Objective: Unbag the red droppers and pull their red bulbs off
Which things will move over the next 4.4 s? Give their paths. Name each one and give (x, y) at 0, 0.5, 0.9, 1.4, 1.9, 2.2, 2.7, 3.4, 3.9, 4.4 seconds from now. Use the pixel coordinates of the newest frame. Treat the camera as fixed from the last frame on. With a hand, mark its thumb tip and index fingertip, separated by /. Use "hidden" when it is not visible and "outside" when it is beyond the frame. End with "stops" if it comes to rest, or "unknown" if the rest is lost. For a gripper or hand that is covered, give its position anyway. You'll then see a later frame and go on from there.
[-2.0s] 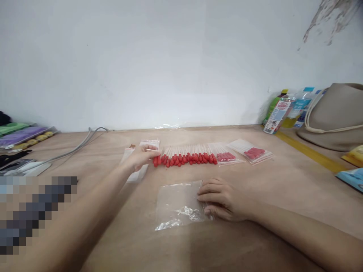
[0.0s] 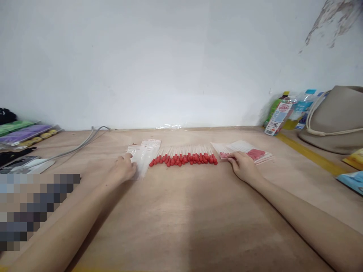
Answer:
clear zip bag: (224, 153) (235, 142) (186, 183) (183, 182) (187, 185) (186, 185) (186, 184) (185, 191) (205, 191) (196, 182)
left hand: (135, 161)/(131, 155) (147, 163)/(143, 155) (181, 191)/(190, 174) (189, 193)/(194, 179) (190, 173)/(196, 166) (189, 172)/(197, 167) (193, 173)/(202, 171) (190, 173)/(194, 178) (188, 172)/(186, 176) (186, 180)/(188, 178)
right hand: (230, 158)/(227, 158) (245, 151)/(244, 148) (206, 191)/(195, 192) (196, 172)/(201, 175) (192, 179)/(193, 172) (193, 180)/(195, 172) (194, 177)/(199, 164) (201, 175)/(201, 167) (203, 165)/(204, 167) (202, 187)/(192, 176)

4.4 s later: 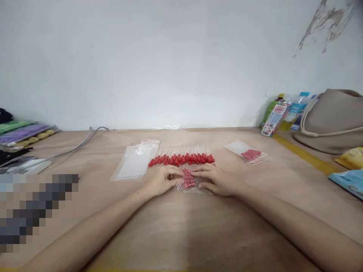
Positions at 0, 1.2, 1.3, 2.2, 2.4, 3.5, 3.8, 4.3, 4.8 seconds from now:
bunch of red-bulb droppers: hidden (191, 177) (190, 178) (150, 160) (144, 143) hidden hidden hidden hidden
bunch of red-bulb droppers: hidden hidden hidden (190, 178) (190, 178) (190, 178) (188, 179) (184, 180) (134, 132)
left hand: (184, 179)/(186, 177) (185, 178)/(189, 175) (188, 186)/(191, 176) (143, 158)/(145, 157) (145, 148)/(144, 145) (185, 183)/(188, 175) (184, 180)/(182, 181) (182, 182)/(181, 181) (130, 133)/(128, 129)

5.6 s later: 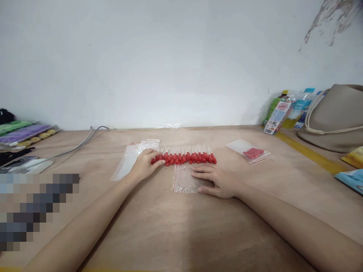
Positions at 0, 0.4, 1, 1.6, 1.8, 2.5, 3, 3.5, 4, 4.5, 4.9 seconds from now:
clear zip bag: (190, 180) (190, 179) (190, 180) (137, 170) (130, 165) (129, 168) stops
clear zip bag: (248, 150) (248, 150) (248, 150) (243, 147) (244, 148) (200, 188) (189, 187) (193, 187) (194, 190) stops
left hand: (165, 161)/(163, 154) (161, 159)/(168, 154) (179, 177)/(176, 168) (132, 152)/(132, 144) (134, 155)/(132, 151) (187, 183)/(191, 178) (179, 188)/(174, 170) (185, 180)/(179, 167) (190, 186)/(184, 171) (188, 184)/(184, 172) (184, 178)/(179, 169)
right hand: (201, 192)/(191, 175) (201, 193)/(191, 175) (202, 195)/(190, 175) (232, 148)/(237, 145) (237, 154)/(242, 154) (201, 196)/(207, 202) (200, 188)/(193, 179) (190, 182)/(185, 179) (188, 179)/(185, 182) (190, 179)/(187, 181) (191, 182)/(186, 182)

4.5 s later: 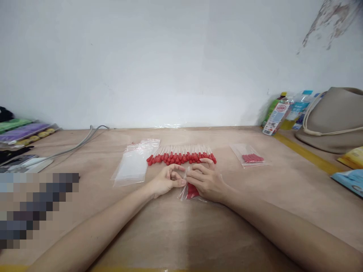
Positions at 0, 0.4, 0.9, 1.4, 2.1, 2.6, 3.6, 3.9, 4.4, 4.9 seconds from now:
clear zip bag: (195, 189) (194, 189) (195, 184) (195, 181) (197, 180) (198, 181) (194, 178) stops
bunch of red-bulb droppers: hidden hidden hidden hidden (192, 177) (191, 177) (160, 157) (152, 140) (162, 149) (156, 155)
left hand: (188, 183)/(184, 171) (184, 178)/(180, 168) (182, 180)/(186, 180) (190, 184)/(192, 179) (188, 181)/(190, 176) (190, 184)/(192, 180) (153, 157)/(153, 153) (150, 143)/(147, 141) (162, 150)/(161, 149) (150, 158)/(155, 155)
right hand: (190, 179)/(187, 180) (191, 181)/(186, 182) (197, 187)/(196, 176) (197, 186)/(193, 173) (197, 183)/(195, 173) stops

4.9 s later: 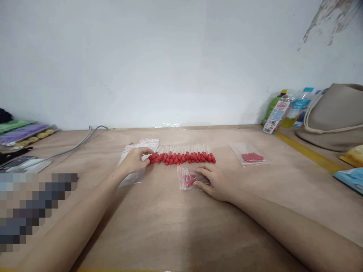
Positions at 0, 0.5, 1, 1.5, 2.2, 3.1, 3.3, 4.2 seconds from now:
clear zip bag: (193, 178) (194, 179) (196, 181) (195, 181) (194, 177) (194, 179) (191, 180) (131, 168)
bunch of red-bulb droppers: (193, 180) (193, 180) (192, 182) (188, 182) (172, 137) hidden hidden hidden
left hand: (149, 158)/(154, 155) (188, 180)/(192, 180) (185, 184)/(189, 184) (185, 183)/(186, 184) (169, 143)/(170, 141) (184, 178)/(187, 174) (181, 174)/(182, 176) (120, 155)/(128, 151)
right hand: (196, 183)/(194, 172) (197, 184)/(192, 173) (198, 190)/(192, 173) (199, 188)/(192, 173) (200, 185)/(193, 171) (199, 189)/(193, 171) (198, 192)/(192, 171) (227, 152)/(235, 150)

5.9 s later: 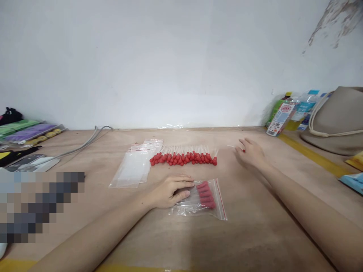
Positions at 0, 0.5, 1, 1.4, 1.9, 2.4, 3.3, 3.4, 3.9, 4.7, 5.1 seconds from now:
clear zip bag: (199, 199) (196, 198) (195, 197) (195, 197) (187, 192) (187, 192) (186, 193) (186, 193) (187, 191) (184, 191) (182, 186)
red-bulb dropper: (239, 149) (223, 153) (217, 158) (216, 159) (216, 159) (216, 159) (216, 159) (216, 159) (216, 159) hidden hidden
left hand: (189, 194)/(198, 185) (186, 194)/(193, 185) (184, 192)/(192, 183) (189, 197)/(197, 184) (196, 182)/(204, 179) (201, 184)/(205, 182) (200, 184)/(202, 183) (199, 183)/(202, 182) (199, 181)/(202, 183) (196, 179)/(197, 183) (190, 171)/(196, 172)
right hand: (235, 148)/(234, 145) (224, 156)/(221, 154) (220, 152)/(216, 153) (207, 176)/(216, 184) (198, 184)/(202, 189) (196, 186)/(204, 190) (200, 186)/(205, 190) (200, 185)/(205, 189) (201, 184)/(207, 190) (206, 180)/(201, 184) (207, 185)/(203, 186)

